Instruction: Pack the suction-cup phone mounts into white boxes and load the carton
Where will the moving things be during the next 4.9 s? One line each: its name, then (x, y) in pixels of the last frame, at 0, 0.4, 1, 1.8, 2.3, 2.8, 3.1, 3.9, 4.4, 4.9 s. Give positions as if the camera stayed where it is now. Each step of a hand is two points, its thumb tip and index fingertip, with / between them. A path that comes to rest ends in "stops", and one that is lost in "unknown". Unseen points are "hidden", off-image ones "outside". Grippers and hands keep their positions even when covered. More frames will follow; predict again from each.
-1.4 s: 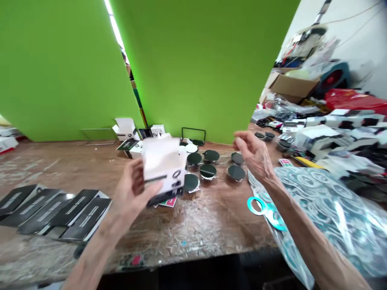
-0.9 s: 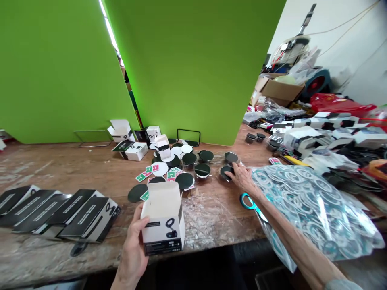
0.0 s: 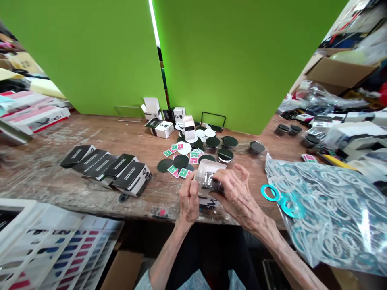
white and black product box: (207, 187) (203, 194) (204, 195) (202, 199) (204, 199) (203, 203) (201, 196) stops
black suction-cup mount in plastic wrap: (211, 181) (201, 197) (203, 199) hidden hidden hidden hidden hidden hidden hidden
left hand: (192, 181)/(198, 173) (187, 193)/(191, 182) (194, 200)/(191, 185) (194, 210)/(202, 198) (195, 210)/(201, 200) (200, 217)/(201, 205) (200, 211)/(203, 202) (203, 209)/(204, 201) (203, 210)/(204, 201) (197, 212)/(204, 202)
right hand: (213, 190)/(211, 182) (206, 208)/(199, 197) (214, 199)/(216, 179) (216, 205)/(207, 192) (216, 208)/(206, 193) (215, 212)/(203, 201) (215, 211)/(204, 199) (220, 205)/(210, 201) (221, 209)/(208, 201) (220, 214)/(209, 201)

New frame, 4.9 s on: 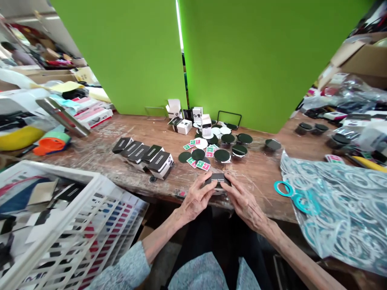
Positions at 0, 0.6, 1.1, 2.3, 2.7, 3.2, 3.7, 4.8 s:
white and black product box: (216, 181) (219, 182) (221, 179) (122, 139) stops
white and black product box: (206, 126) (206, 126) (206, 126) (206, 126) (202, 116) (209, 168) (195, 173) (199, 172)
black suction-cup mount in plastic wrap: (222, 156) (222, 156) (222, 156) (222, 156) (222, 156) (222, 156) (219, 155) (229, 170)
left hand: (212, 192)/(218, 183) (216, 194)/(219, 185) (217, 189)/(219, 185) (208, 125)/(197, 124) (207, 120)/(198, 117) (205, 175)/(200, 160) (188, 172)/(186, 166) (191, 168)/(192, 166)
right hand: (231, 196)/(222, 183) (235, 195)/(226, 184) (234, 191)/(225, 183) (216, 166)/(211, 166) (223, 194)/(215, 186) (219, 172)/(216, 169) (221, 158)/(216, 150) (226, 171)/(230, 161)

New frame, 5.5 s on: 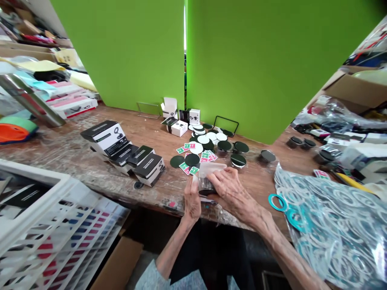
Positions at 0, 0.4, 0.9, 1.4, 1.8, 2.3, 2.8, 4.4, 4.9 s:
white and black product box: (209, 180) (211, 184) (213, 187) (210, 191) (211, 192) (213, 193) (214, 195) (122, 142) (122, 142)
black suction-cup mount in plastic wrap: (207, 184) (208, 189) (213, 191) hidden hidden hidden hidden hidden hidden
left hand: (194, 180)/(201, 176) (198, 185)/(201, 177) (202, 190)/(200, 176) (204, 198)/(207, 187) (205, 196)/(211, 191) (204, 204)/(212, 194) (208, 205)/(213, 198) (185, 130)/(177, 125) (183, 125)/(172, 123)
right hand: (211, 192)/(207, 183) (217, 200)/(210, 194) (223, 190)/(224, 176) (221, 199)/(216, 185) (225, 197)/(216, 184) (226, 199)/(217, 186) (226, 204)/(215, 192) unknown

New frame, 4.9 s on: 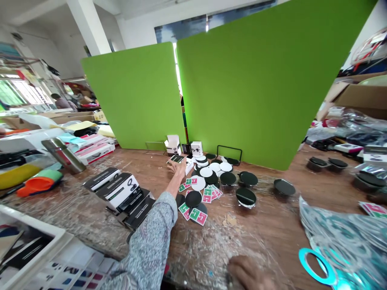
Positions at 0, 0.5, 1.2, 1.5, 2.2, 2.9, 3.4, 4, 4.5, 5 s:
white and black product box: (184, 164) (189, 164) (198, 158) (228, 154) (251, 163) (253, 164) (253, 164) (254, 166) stops
white product box with open lid: (172, 144) (172, 144) (174, 144) (188, 142) (230, 159) stops
white and black product box: (197, 149) (197, 149) (197, 149) (197, 149) (198, 148) (197, 152) (204, 157) (218, 168) (223, 236) (207, 246)

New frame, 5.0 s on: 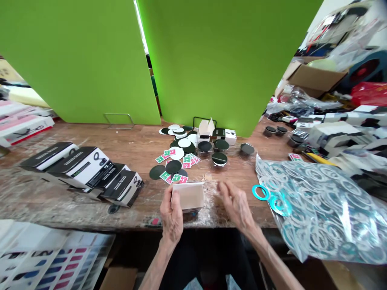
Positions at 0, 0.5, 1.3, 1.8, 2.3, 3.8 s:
black suction-cup mount in plastic wrap: (220, 160) (218, 161) (219, 175) (198, 190) (193, 193) hidden
left hand: (175, 192)/(178, 187) (175, 190)/(179, 189) (176, 186)/(183, 186) (177, 187)/(189, 182) unknown
right hand: (221, 193)/(214, 187) (221, 163)/(216, 161) (219, 176)/(224, 167) (197, 198)/(198, 186) (196, 205)/(193, 192) (207, 203)/(200, 190)

